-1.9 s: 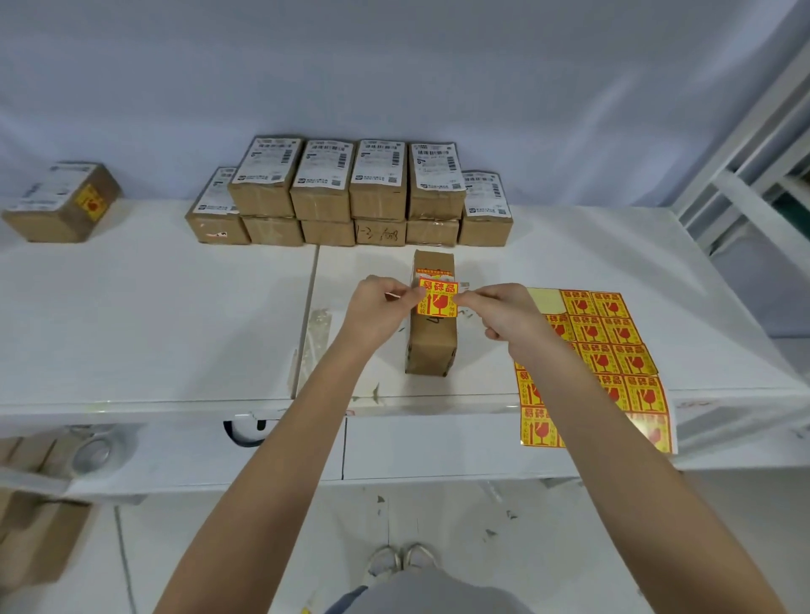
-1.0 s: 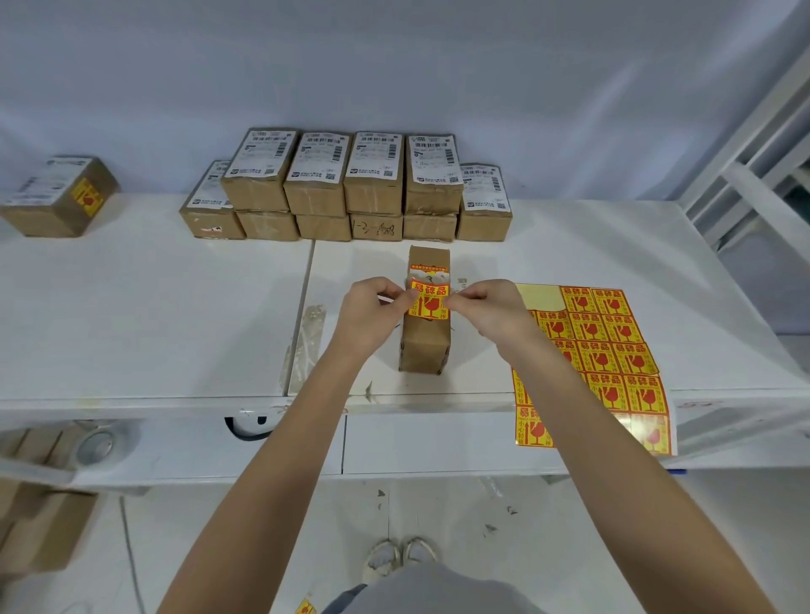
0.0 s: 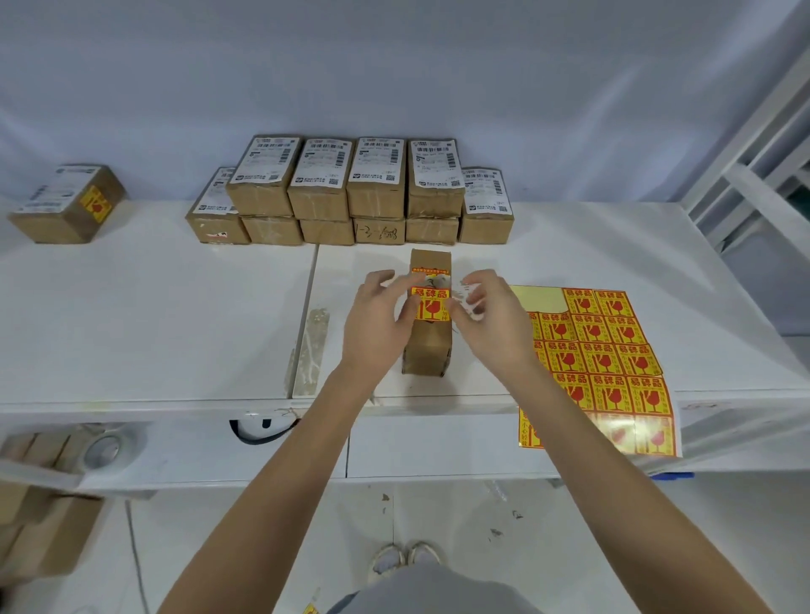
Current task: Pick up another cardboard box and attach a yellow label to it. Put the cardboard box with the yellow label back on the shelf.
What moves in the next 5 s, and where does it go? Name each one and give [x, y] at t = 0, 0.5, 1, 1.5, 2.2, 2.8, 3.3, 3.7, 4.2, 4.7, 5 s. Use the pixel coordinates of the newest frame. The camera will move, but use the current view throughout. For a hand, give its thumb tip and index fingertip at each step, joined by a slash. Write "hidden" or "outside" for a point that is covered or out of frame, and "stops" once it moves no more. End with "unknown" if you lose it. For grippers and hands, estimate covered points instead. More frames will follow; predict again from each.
cardboard box with torn sticker remnant: [429, 315] [429, 315] [429, 315] [429, 315] [422, 304] [234, 259] [137, 266] [78, 253] [52, 227] [27, 177] [12, 159]
yellow fragile sticker: [432, 305] [428, 303] [428, 303] [428, 303] [427, 295] [257, 247] [161, 254] [101, 247] [77, 225] hidden hidden
cardboard box with handwritten 2-2: [265, 175] [265, 175] [265, 175] [265, 175] [265, 175] [265, 175] [260, 168] [259, 174] [259, 172] [250, 167] [217, 142]
left hand: [416, 296]/[421, 273] [424, 309]/[413, 278] [425, 312]/[409, 272] [426, 306]/[399, 277] [421, 291]/[394, 290] [252, 233]/[191, 249] [164, 254]/[83, 253] [102, 241]/[26, 234] [80, 218]/[3, 204] [60, 183]/outside [44, 164]/outside
right hand: [448, 295]/[464, 282] [434, 322]/[438, 279] [426, 323]/[438, 280] [439, 320]/[454, 283] [431, 306]/[434, 270] [288, 197]/[299, 189] [230, 183]/[250, 179] [238, 174]/[276, 158] [225, 166]/[276, 147] [214, 161]/[261, 147] [171, 140]/[227, 106]

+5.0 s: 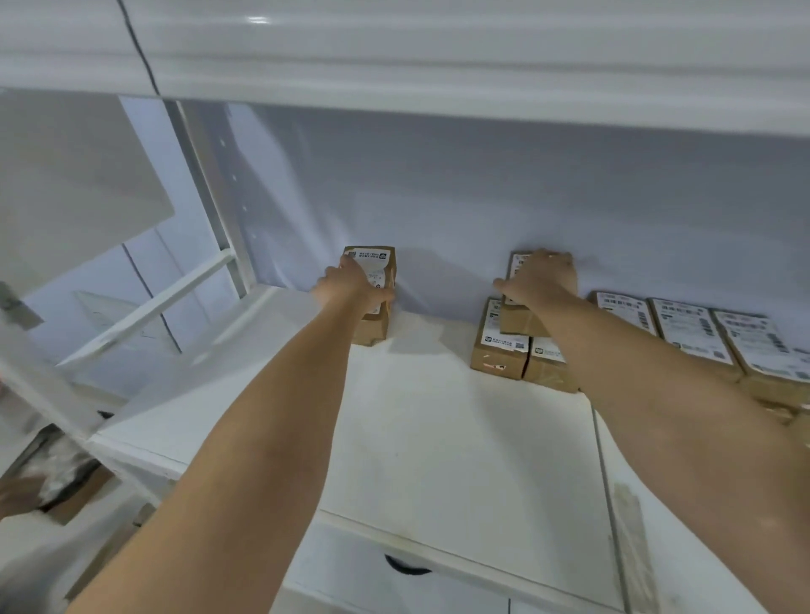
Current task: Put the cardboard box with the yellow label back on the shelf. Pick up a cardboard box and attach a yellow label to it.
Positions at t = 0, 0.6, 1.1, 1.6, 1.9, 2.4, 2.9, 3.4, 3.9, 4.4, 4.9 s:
cardboard box with torn sticker remnant: [371, 281] [292, 285] [304, 311] [299, 306] [311, 296] [307, 297] [307, 297] hidden hidden hidden hidden
cardboard box with handwritten 2-2: [535, 291] [456, 307] [417, 326] [408, 341] [425, 350] [428, 346] [570, 478] [754, 572] [788, 549] [805, 558] [796, 554]
left hand: [393, 289]/[343, 264] [313, 290]/[274, 257] [323, 305]/[292, 292] [293, 343]/[299, 315] [311, 329]/[316, 300] [411, 333]/[402, 314] [552, 446]/[550, 430] [724, 555]/[715, 538] [760, 537]/[740, 504] outside/[778, 479] outside/[803, 509]
right hand: [495, 284]/[547, 261] [425, 299]/[476, 279] [391, 312]/[439, 299] [384, 332]/[427, 320] [400, 339]/[443, 330] [413, 341]/[454, 329] [588, 496]/[599, 494] outside outside outside outside

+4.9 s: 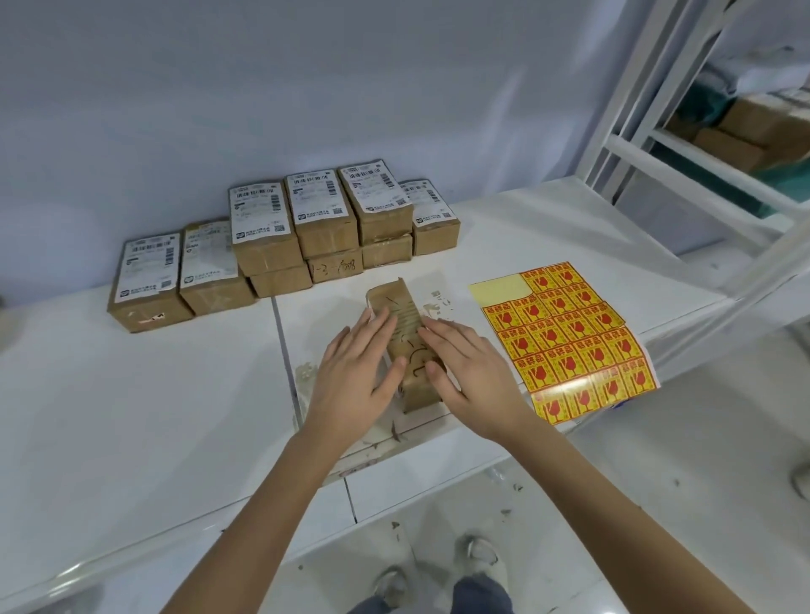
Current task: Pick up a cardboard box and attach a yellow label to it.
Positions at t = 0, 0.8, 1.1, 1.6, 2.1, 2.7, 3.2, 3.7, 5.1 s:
yellow fragile sticker: [537, 280] [537, 280] [537, 280] [537, 280] [537, 280] [536, 279] [553, 263] [590, 259] [412, 300]
left hand: [404, 355]/[395, 311] [543, 331]/[518, 324] [542, 330]/[520, 320] [526, 324]/[520, 314] [541, 292]/[509, 271] [540, 289]/[506, 271] [534, 288]/[507, 268] [534, 276]/[520, 267] [385, 294]/[383, 294]
right hand: [426, 359]/[420, 330] [552, 324]/[534, 302] [547, 318]/[522, 296] [543, 319]/[521, 297] [524, 275]/[501, 265] [528, 273]/[523, 272] [556, 246]/[556, 249] [594, 253]/[591, 238] [430, 297]/[422, 291]

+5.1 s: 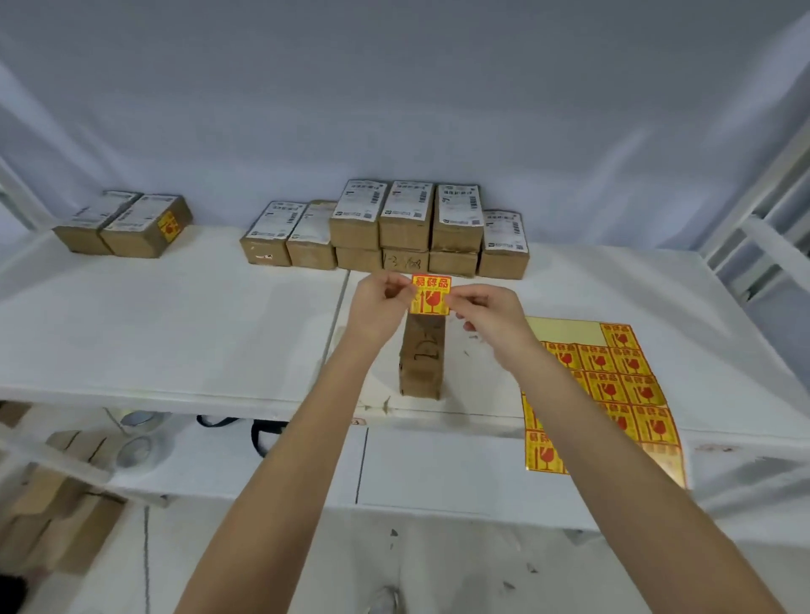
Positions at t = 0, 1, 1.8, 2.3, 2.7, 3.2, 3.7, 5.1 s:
yellow fragile sticker: [430, 295] [423, 313] stops
left hand: [411, 283]/[410, 283] [412, 306]/[401, 298] [410, 304]/[401, 301] [411, 304]/[402, 298] [411, 303]/[402, 295] [411, 300]/[407, 296] [412, 315]/[413, 300] [420, 327]/[419, 292]
right hand: [447, 298]/[444, 292] [438, 314]/[461, 309] [439, 316]/[461, 309] [437, 315]/[459, 311] [435, 314]/[455, 312] [422, 328]/[428, 296] [421, 329]/[429, 295] [425, 332]/[434, 298]

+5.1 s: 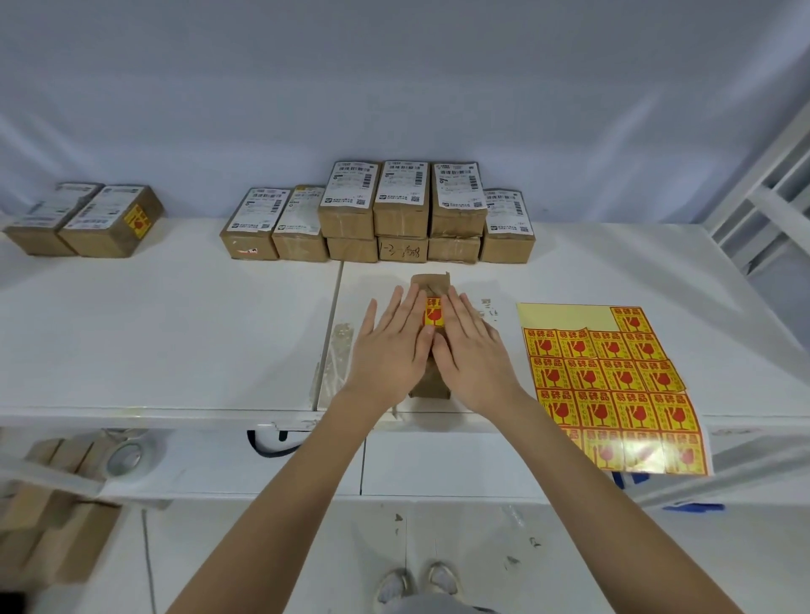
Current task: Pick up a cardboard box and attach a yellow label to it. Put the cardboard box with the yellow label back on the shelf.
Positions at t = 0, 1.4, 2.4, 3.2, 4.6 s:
cardboard box with handwritten 2-2: [430, 335] [316, 274] [217, 205] [144, 215] [39, 188]
yellow fragile sticker: [434, 311] [330, 251] [235, 185] [169, 198] hidden
cardboard box with white shipping label: [349, 199] [349, 199] [344, 191] [348, 192] [234, 168]
left hand: [431, 327]/[425, 286] [324, 262]/[288, 270] [245, 199]/[204, 202] [175, 208]/[120, 212] [90, 198]/[36, 186]
right hand: [435, 330]/[441, 291] [365, 240]/[372, 247] [311, 202]/[340, 189] [319, 204]/[359, 177] [189, 163]/[241, 139]

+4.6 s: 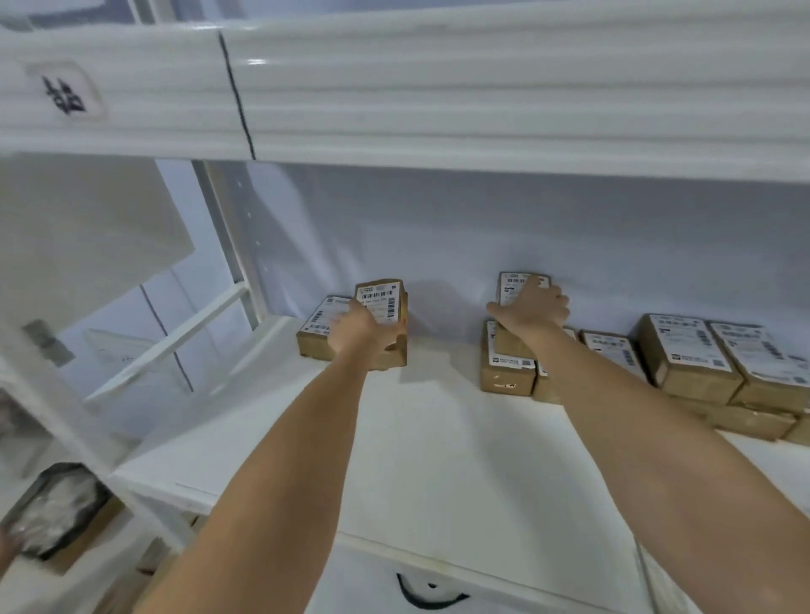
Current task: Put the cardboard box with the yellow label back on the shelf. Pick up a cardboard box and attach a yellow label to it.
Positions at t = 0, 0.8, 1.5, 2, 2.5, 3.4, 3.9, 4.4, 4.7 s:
cardboard box with handwritten 2-2: [381, 317] [255, 323] [269, 329] [268, 321] [278, 315] [282, 323] hidden hidden hidden
cardboard box with white shipping label: [523, 311] [439, 339] [436, 344] [429, 343] [442, 349] [624, 451] outside outside outside
left hand: [403, 325]/[357, 308] [284, 337]/[244, 309] [282, 326]/[268, 318] [264, 346]/[266, 329] [279, 342]/[284, 316] [625, 434]/[614, 431] outside/[809, 544] outside outside
right hand: [490, 304]/[534, 286] [412, 336]/[455, 310] [414, 341]/[460, 319] [406, 338]/[456, 317] [421, 344]/[468, 324] [605, 433]/[679, 436] outside outside outside

